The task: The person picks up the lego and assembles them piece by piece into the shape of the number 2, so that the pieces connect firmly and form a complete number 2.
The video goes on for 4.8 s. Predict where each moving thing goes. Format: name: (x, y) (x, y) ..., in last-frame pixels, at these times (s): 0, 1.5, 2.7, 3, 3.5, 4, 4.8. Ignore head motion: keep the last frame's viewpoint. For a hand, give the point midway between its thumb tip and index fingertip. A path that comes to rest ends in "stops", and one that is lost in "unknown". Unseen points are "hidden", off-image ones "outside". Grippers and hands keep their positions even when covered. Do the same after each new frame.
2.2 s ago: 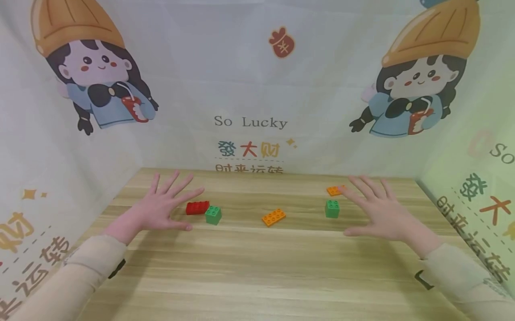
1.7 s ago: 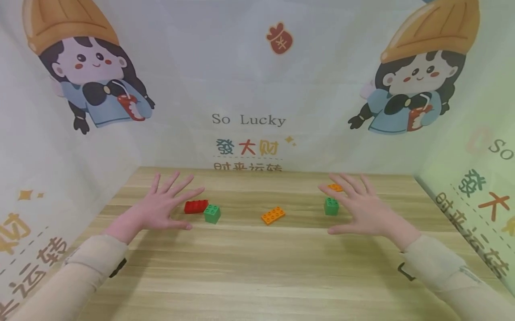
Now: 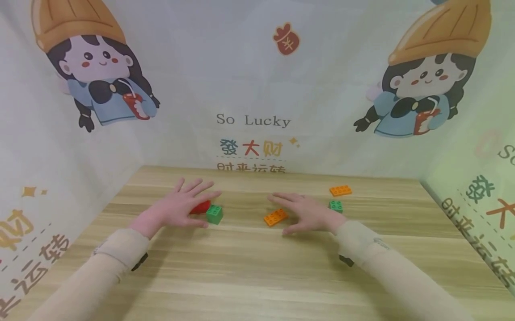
flat orange lego plate: (275, 218) (279, 219) (278, 228) (278, 229) (277, 230) (277, 234) (278, 238)
green square lego brick: (214, 214) (214, 214) (214, 214) (214, 214) (215, 213) (219, 215) (231, 221)
right hand: (268, 211) (273, 215) (275, 224) (275, 225) (274, 227) (274, 230) (277, 233)

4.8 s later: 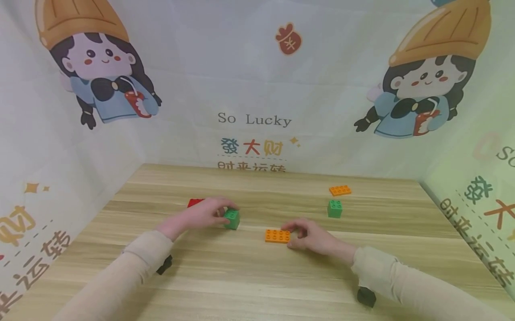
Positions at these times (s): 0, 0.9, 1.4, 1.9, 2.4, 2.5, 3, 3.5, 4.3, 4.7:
green square lego brick: (232, 219) (250, 225) (258, 229) (265, 233) (269, 234) stops
left hand: (231, 212) (249, 217) (256, 221) (262, 224) (267, 227) (267, 228) (267, 230) (267, 230) stops

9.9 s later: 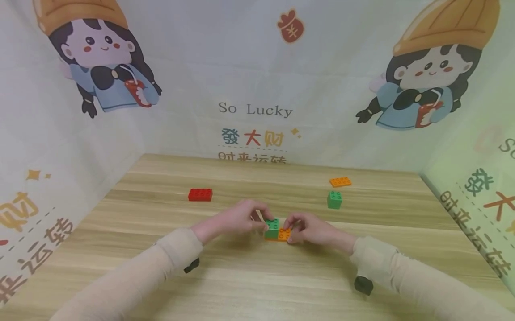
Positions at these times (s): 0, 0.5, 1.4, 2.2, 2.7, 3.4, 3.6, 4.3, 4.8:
left hand: (263, 222) (264, 221) (265, 220) (265, 220) (265, 220) (251, 202) (239, 195) (209, 187) (204, 189)

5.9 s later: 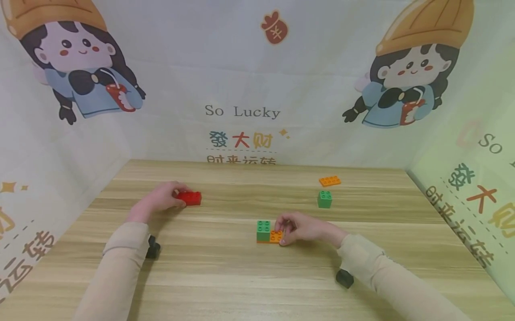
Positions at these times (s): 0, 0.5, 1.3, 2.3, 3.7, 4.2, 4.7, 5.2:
red rectangular lego brick: (190, 198) (194, 192) (213, 186) (241, 195) (264, 206) (269, 214) (272, 220) (272, 223)
left hand: (189, 196) (192, 190) (208, 186) (233, 194) (252, 205) (256, 212) (259, 217) (258, 219)

